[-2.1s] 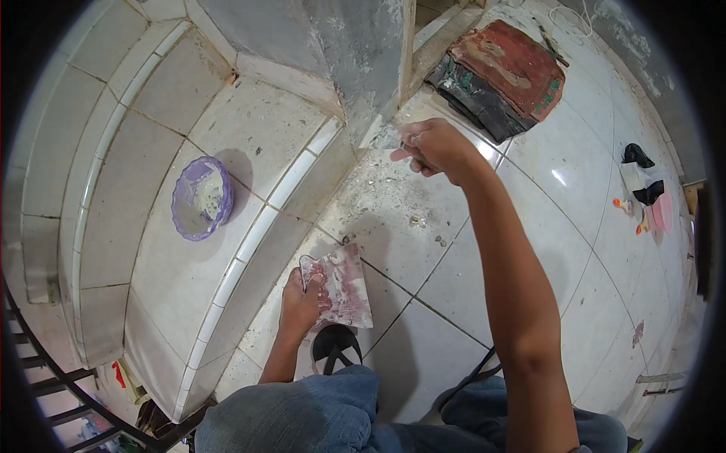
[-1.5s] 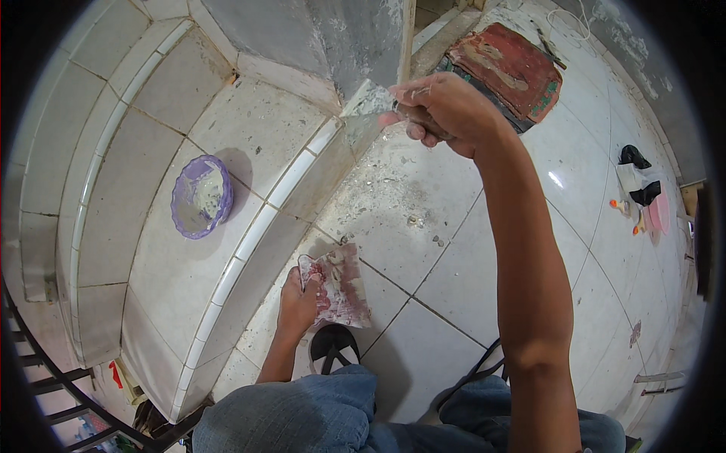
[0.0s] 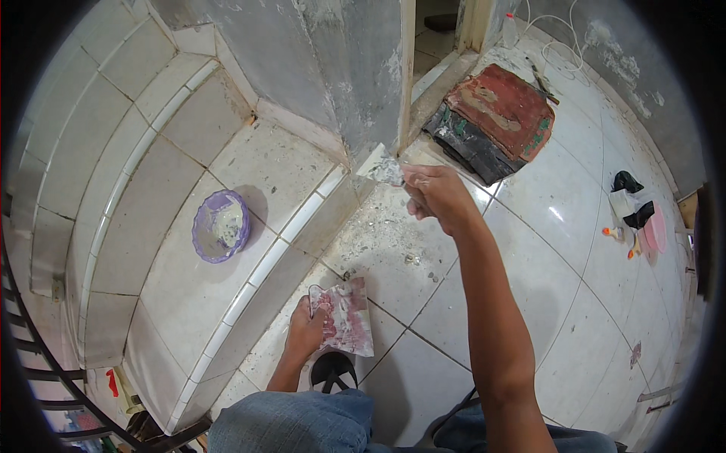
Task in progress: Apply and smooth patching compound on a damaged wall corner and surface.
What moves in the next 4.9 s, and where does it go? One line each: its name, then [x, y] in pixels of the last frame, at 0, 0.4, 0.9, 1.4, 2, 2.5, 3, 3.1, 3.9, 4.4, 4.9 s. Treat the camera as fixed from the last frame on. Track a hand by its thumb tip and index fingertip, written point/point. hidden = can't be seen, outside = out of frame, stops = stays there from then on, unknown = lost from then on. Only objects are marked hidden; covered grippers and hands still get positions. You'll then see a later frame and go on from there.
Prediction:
putty knife with wooden handle: [390, 172] [399, 130] [357, 209] [333, 187] [318, 187] [365, 201] [536, 4] [545, 46] [399, 0] outside outside
wide pink plastic scraper: [344, 317] [347, 316] [365, 313] [354, 319] [355, 321] [351, 314] [247, 255] [208, 263] [210, 271] [240, 271] [242, 274]
left hand: [325, 305]/[327, 304] [326, 306]/[326, 303] [343, 303]/[340, 302] [337, 306]/[329, 304] [336, 307]/[325, 299] [333, 301]/[335, 300] [218, 259]/[219, 249] [181, 274]/[179, 263] [189, 288]/[181, 275] [213, 286]/[207, 271] [216, 289]/[209, 273]
right hand: [410, 177]/[401, 175] [427, 141]/[410, 137] [358, 222]/[365, 205] [331, 187]/[329, 177] [316, 193]/[319, 174] [368, 224]/[363, 193] [554, 28]/[525, 2] [554, 68]/[532, 38] [437, 43]/[413, 5] outside outside

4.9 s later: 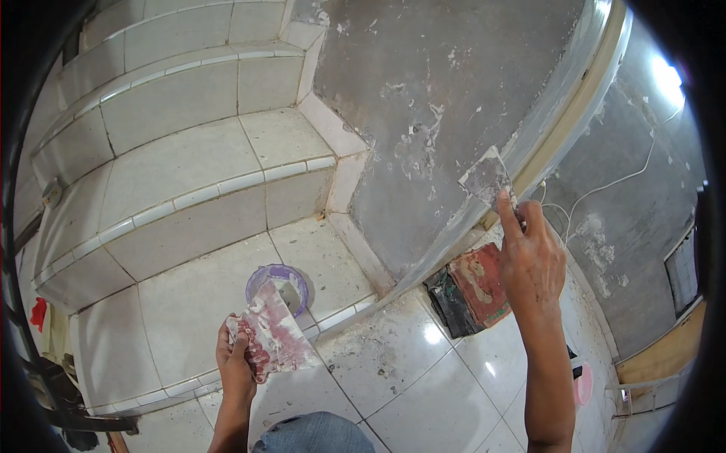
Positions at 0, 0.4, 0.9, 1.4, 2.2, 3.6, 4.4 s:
putty knife with wooden handle: [499, 193] [511, 204] [448, 222] [510, 184] [457, 234] [381, 256] [451, 173]
wide pink plastic scraper: [270, 334] [264, 336] [272, 338] [281, 337] [236, 276] hidden [287, 161]
left hand: [244, 335]/[236, 317] [240, 333]/[234, 315] [247, 334]/[241, 316] [248, 335]/[243, 316] [201, 273]/[198, 251] unknown
right hand: [512, 241]/[507, 195] [526, 255]/[520, 210] [470, 245]/[477, 205] [494, 218]/[523, 176] [446, 265]/[466, 240] [376, 261]/[369, 247] [461, 181]/[435, 163]

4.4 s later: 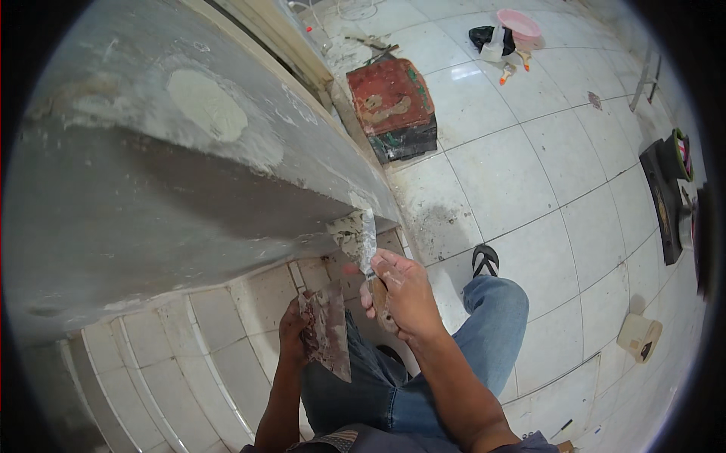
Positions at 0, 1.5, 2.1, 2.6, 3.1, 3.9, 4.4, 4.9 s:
putty knife with wooden handle: [368, 258] [360, 210] [370, 216] [399, 218] [401, 205] [387, 210] [398, 206] [390, 209]
wide pink plastic scraper: [327, 328] [289, 306] [291, 303] [292, 305] [290, 304] stops
left hand: [307, 317]/[311, 293] [276, 303]/[284, 284] stops
right hand: [377, 257]/[358, 267] [340, 217]/[344, 209] [351, 231]/[366, 215] [396, 234]/[397, 219] [405, 226]/[408, 211] [394, 226]/[388, 222] [409, 228]/[402, 218] [398, 227]/[395, 218]

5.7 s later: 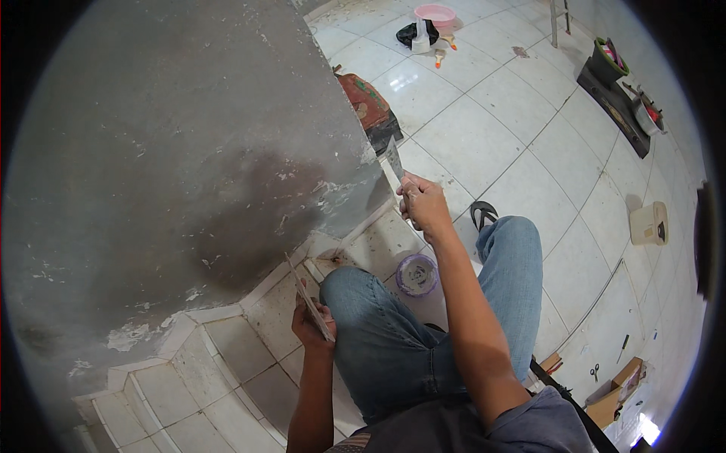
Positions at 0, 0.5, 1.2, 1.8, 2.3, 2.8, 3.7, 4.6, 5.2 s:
putty knife with wooden handle: [396, 166] [376, 177] [389, 183] [380, 171] [404, 160] [387, 159] [370, 127] [386, 117] [376, 168]
right hand: [402, 179]/[395, 181] [360, 194]/[375, 177] [382, 208]/[383, 192] [376, 192]/[378, 180] [404, 183]/[401, 167] [404, 175]/[397, 166] [395, 152]/[382, 146] [397, 151]/[387, 134] [358, 189]/[372, 172]

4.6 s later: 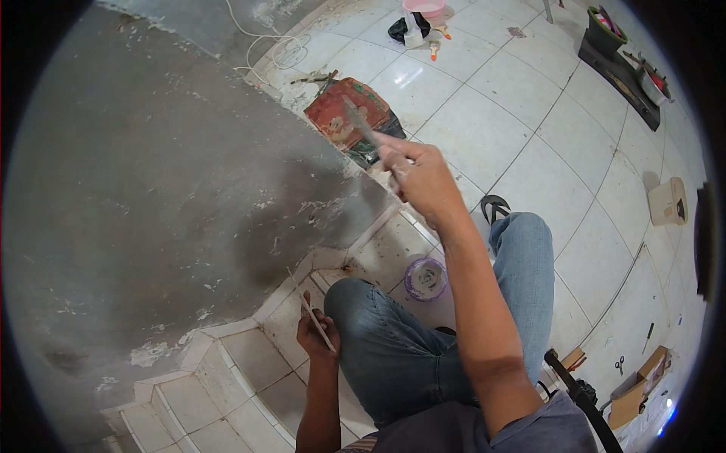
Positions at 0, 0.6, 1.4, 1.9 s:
putty knife with wooden handle: [363, 127] [369, 177] [386, 188] [375, 173]
wide pink plastic scraper: [314, 317] [317, 314] [278, 344] [286, 342]
left hand: [304, 315]/[305, 294] [308, 317]/[309, 294] [275, 343]/[274, 319] [279, 342]/[287, 320]
right hand: [377, 161]/[368, 144] [353, 200]/[366, 181] [372, 207]/[379, 190] [374, 198]/[376, 182]

